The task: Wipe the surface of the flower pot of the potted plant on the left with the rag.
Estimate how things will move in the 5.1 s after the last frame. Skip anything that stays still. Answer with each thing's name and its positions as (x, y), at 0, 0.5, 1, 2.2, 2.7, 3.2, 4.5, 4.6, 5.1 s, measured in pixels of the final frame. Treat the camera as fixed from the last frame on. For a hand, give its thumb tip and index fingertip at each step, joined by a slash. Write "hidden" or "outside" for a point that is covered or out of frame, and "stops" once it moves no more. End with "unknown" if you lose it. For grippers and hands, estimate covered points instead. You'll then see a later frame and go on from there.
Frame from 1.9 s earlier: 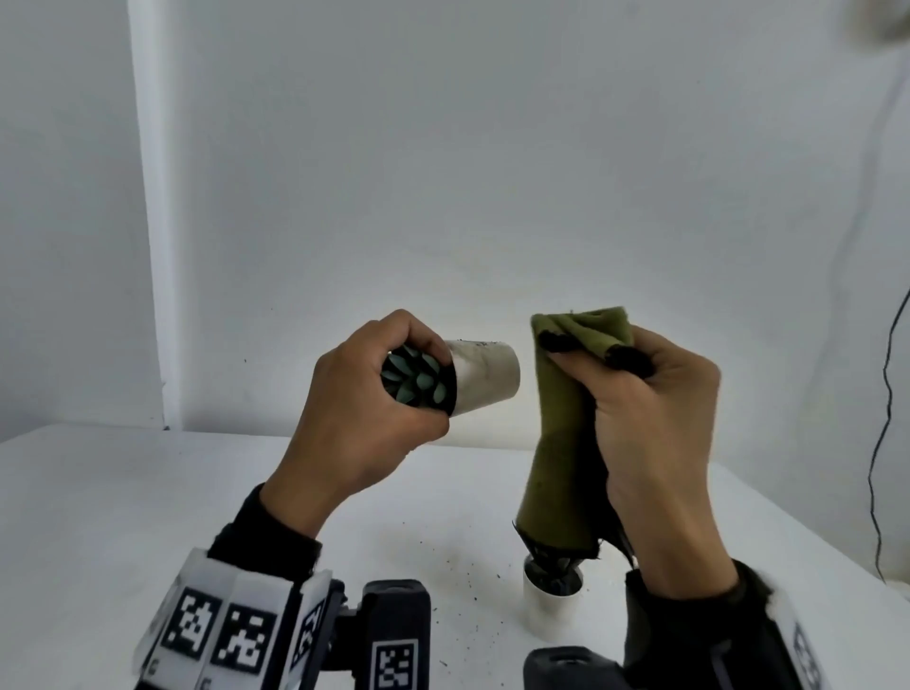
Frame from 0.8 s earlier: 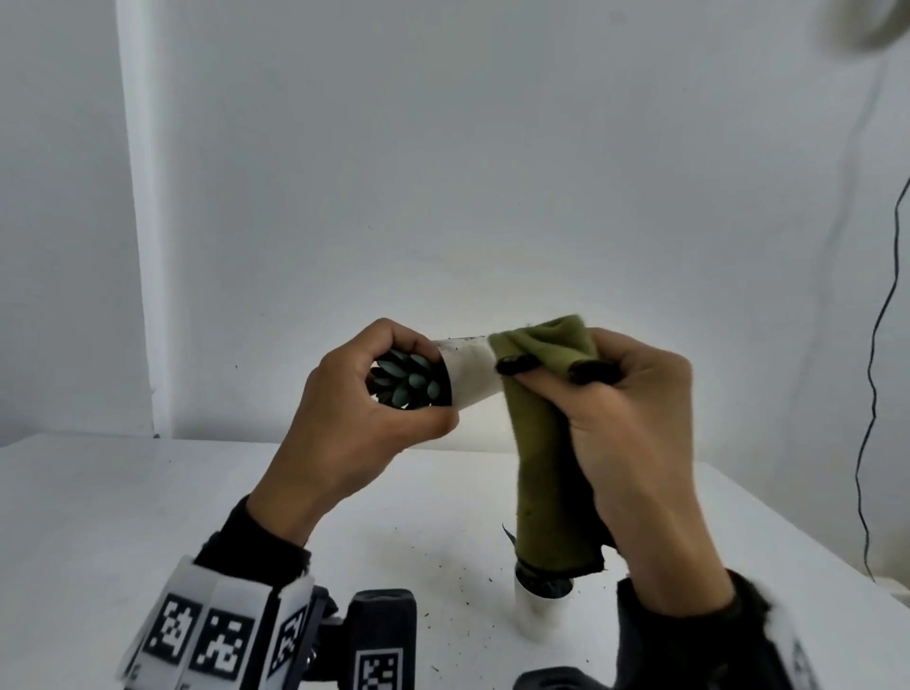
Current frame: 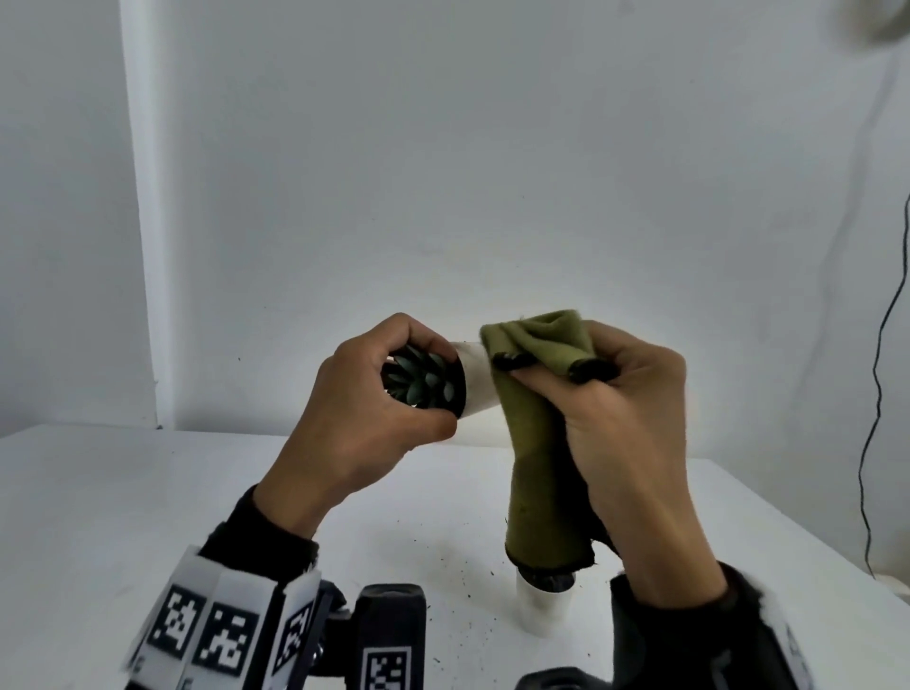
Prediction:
succulent in a white pot: (455, 378) (453, 373) (449, 361) (448, 373) (435, 370) (450, 381) (462, 376) (450, 382) (468, 385)
olive green rag: (540, 432) (587, 428) (584, 439) (539, 434) (541, 435) (563, 425) (502, 443) (511, 445) (526, 436)
left hand: (456, 426)/(458, 360) (449, 419)/(448, 358) (468, 388)/(446, 360) (447, 425)/(433, 376) (435, 415)/(423, 370) (442, 426)/(435, 383) (487, 417)/(459, 356) (489, 423)/(463, 362) (486, 436)/(471, 373)
right hand: (503, 355)/(507, 346) (580, 332)/(588, 318) (564, 340)/(567, 342) (523, 352)/(533, 368) (510, 357)/(512, 351) (560, 328)/(562, 331) (501, 364)/(488, 361) (484, 372)/(478, 354) (496, 358)/(497, 343)

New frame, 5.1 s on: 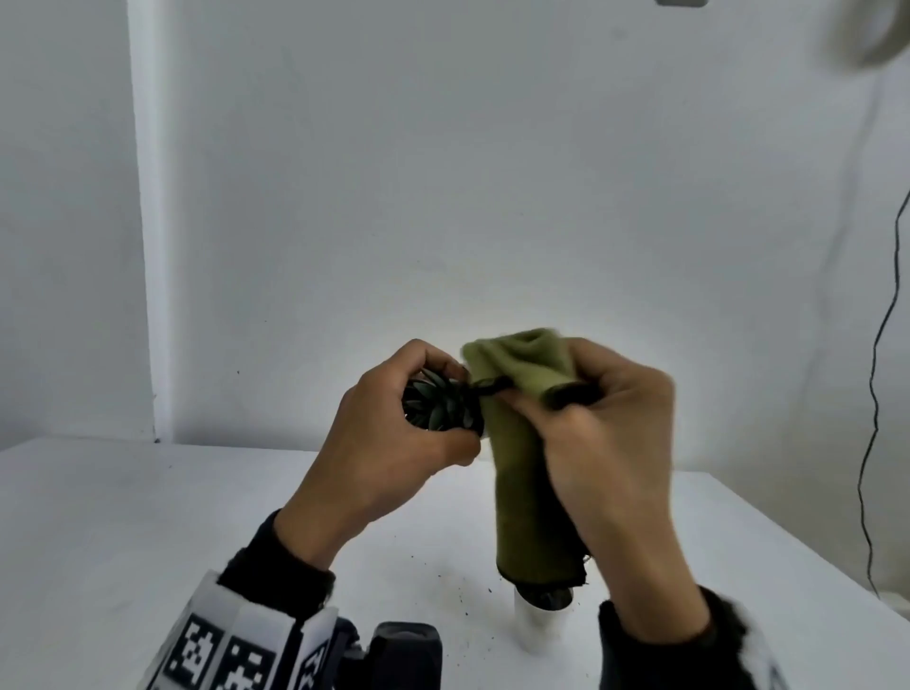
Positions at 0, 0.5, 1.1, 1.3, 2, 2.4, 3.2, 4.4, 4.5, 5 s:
succulent in a white pot: (465, 403) (464, 399) (441, 383) (445, 381) (444, 402) (457, 393) (438, 379) (465, 404) (455, 405) (443, 393)
olive green rag: (522, 454) (524, 441) (498, 436) (539, 432) (498, 449) (558, 436) (563, 437) (504, 467) (510, 464) (562, 449)
left hand: (483, 453)/(468, 390) (465, 446)/(462, 391) (451, 424)/(448, 385) (449, 425)/(445, 382) (450, 446)/(448, 386) (451, 441)/(448, 378) (438, 430)/(429, 367) (463, 449)/(465, 388) (467, 448)/(459, 388) (447, 446)/(430, 399)
right hand: (492, 376)/(492, 362) (525, 363)/(521, 354) (505, 357)/(501, 366) (545, 357)/(550, 368) (489, 366)/(485, 367) (536, 357)/(547, 347) (564, 354)/(576, 364) (515, 387)/(498, 382) (495, 380)/(488, 367) (556, 361)/(557, 350)

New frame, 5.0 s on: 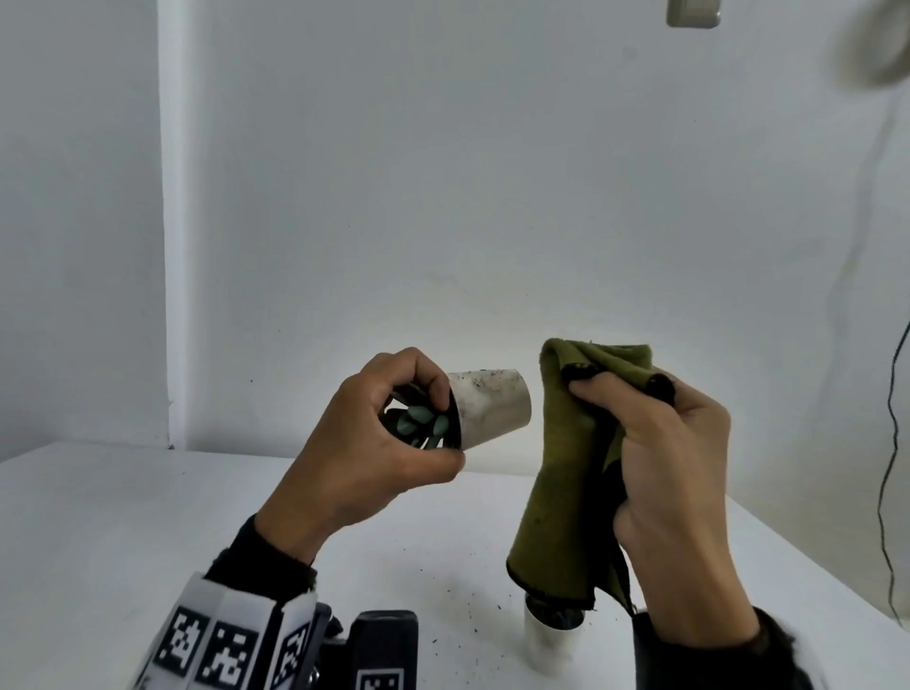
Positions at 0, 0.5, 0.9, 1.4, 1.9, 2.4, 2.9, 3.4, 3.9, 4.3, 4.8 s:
succulent in a white pot: (458, 408) (454, 398) (435, 409) (440, 415) (455, 428) (467, 424) (489, 437) (458, 418) (465, 410) (449, 413) (455, 410)
olive green rag: (576, 467) (513, 470) (496, 486) (503, 486) (504, 478) (533, 471) (546, 461) (516, 476) (548, 450) (510, 473) (562, 458)
left hand: (461, 461)/(445, 414) (471, 440)/(454, 389) (489, 448)/(460, 391) (497, 455)/(470, 396) (484, 468)/(473, 408) (480, 466)/(463, 406) (493, 476)/(485, 418) (475, 455)/(458, 403) (462, 450)/(455, 399) (463, 451)/(450, 401) (449, 448)/(440, 399)
right hand: (570, 378)/(572, 369) (512, 394)/(510, 387) (479, 400)/(478, 386) (483, 405)/(481, 391) (505, 400)/(498, 399) (508, 391)/(514, 385) (558, 384)/(568, 389) (500, 394)/(505, 396) (546, 384)/(555, 387) (498, 395)/(504, 402) (564, 367)/(573, 366)

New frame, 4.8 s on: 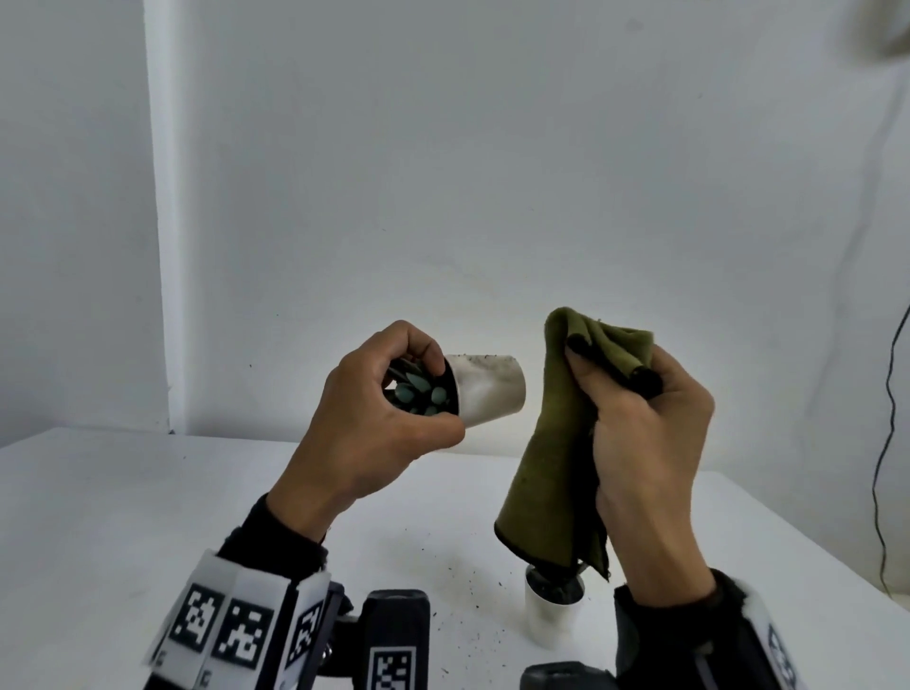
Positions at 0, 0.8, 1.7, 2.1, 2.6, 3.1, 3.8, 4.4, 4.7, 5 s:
succulent in a white pot: (456, 388) (442, 378) (479, 400) (481, 394) (487, 404) (450, 393) (469, 401) (458, 377) (460, 382) (448, 376)
olive green rag: (564, 435) (551, 449) (521, 457) (562, 451) (530, 455) (560, 450) (520, 459) (555, 455) (569, 455) (540, 459)
left hand: (451, 427)/(441, 378) (436, 417)/(431, 358) (489, 441)/(465, 382) (478, 436)/(462, 380) (495, 446)/(469, 385) (455, 430)/(435, 378) (474, 440)/(455, 386) (451, 416)/(448, 360) (457, 420)/(450, 369) (449, 412)/(434, 364)
right hand: (566, 345)/(576, 344) (560, 361)/(567, 363) (538, 386)/(520, 379) (573, 375)/(563, 372) (561, 398)/(539, 374) (565, 366)/(559, 361) (548, 393)/(523, 373) (565, 359)/(560, 359) (563, 360)/(562, 354) (532, 369)/(538, 373)

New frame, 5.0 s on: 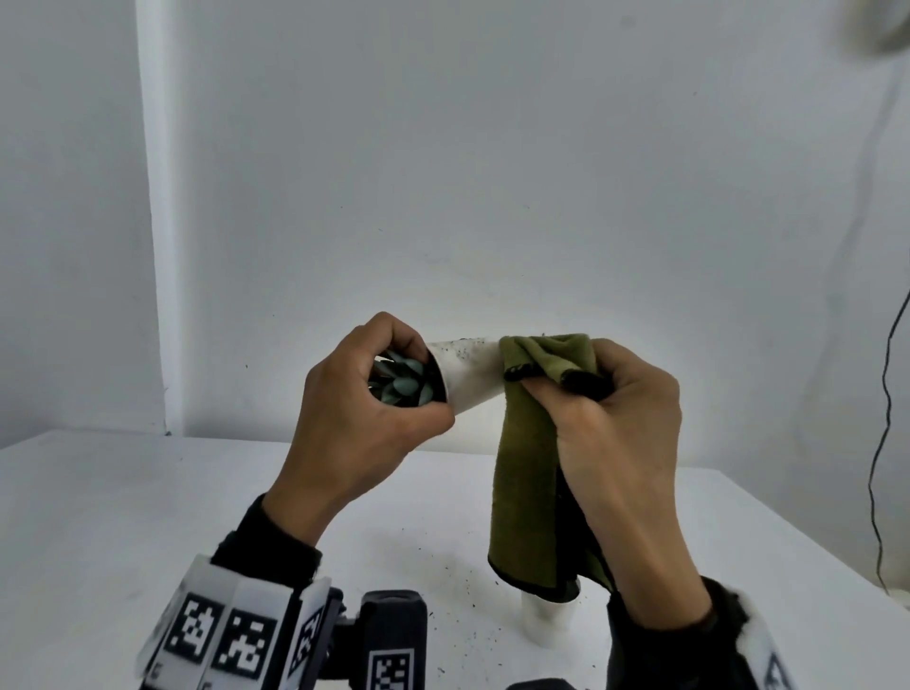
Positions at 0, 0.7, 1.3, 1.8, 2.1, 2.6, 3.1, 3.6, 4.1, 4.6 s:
succulent in a white pot: (441, 376) (446, 392) (455, 412) (458, 419) (462, 401) (454, 397) (469, 399) (469, 400) (453, 396) (461, 401)
olive green rag: (533, 458) (558, 454) (564, 454) (532, 464) (557, 451) (498, 461) (528, 450) (535, 449) (504, 440) (524, 453)
left hand: (442, 411)/(427, 363) (442, 432)/(429, 385) (441, 445)/(440, 403) (440, 451)/(450, 405) (454, 434)/(449, 389) (476, 435)/(457, 390) (474, 427)/(458, 385) (480, 430)/(461, 389) (471, 430)/(455, 388) (470, 429)/(449, 387)
right hand: (525, 368)/(531, 371) (544, 361)/(552, 360) (552, 364)/(556, 355) (537, 383)/(531, 381) (558, 361)/(565, 368) (495, 373)/(495, 373) (546, 377)/(541, 376) (533, 353)/(542, 340) (512, 392)/(508, 380) (506, 385)/(521, 367)

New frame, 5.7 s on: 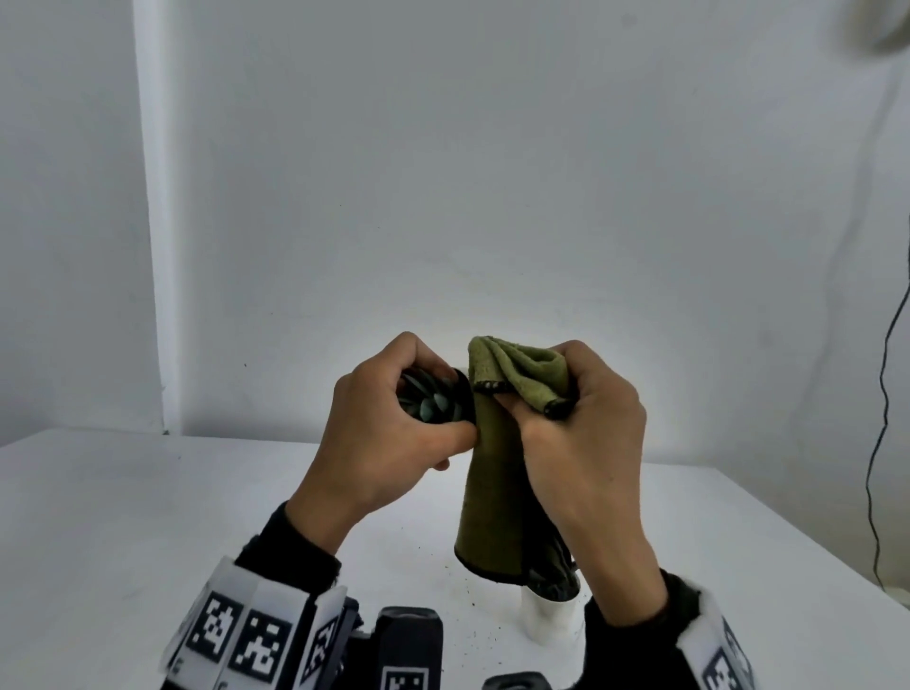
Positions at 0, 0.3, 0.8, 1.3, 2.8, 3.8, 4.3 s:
succulent in a white pot: (454, 397) (474, 401) (449, 387) (432, 373) (475, 402) (434, 398) (464, 398)
olive green rag: (500, 452) (522, 450) (540, 456) (561, 450) (514, 454) (492, 460) (544, 443)
left hand: (471, 433)/(454, 387) (475, 439)/(461, 389) (456, 424)/(449, 378) (431, 414)/(429, 371) (494, 439)/(465, 375) (469, 430)/(456, 380) (470, 431)/(455, 371)
right hand: (501, 385)/(520, 389) (528, 369)/(547, 381) (537, 380)/(538, 371) (563, 366)/(562, 352) (525, 380)/(521, 378) (480, 383)/(474, 374) (535, 363)/(550, 350)

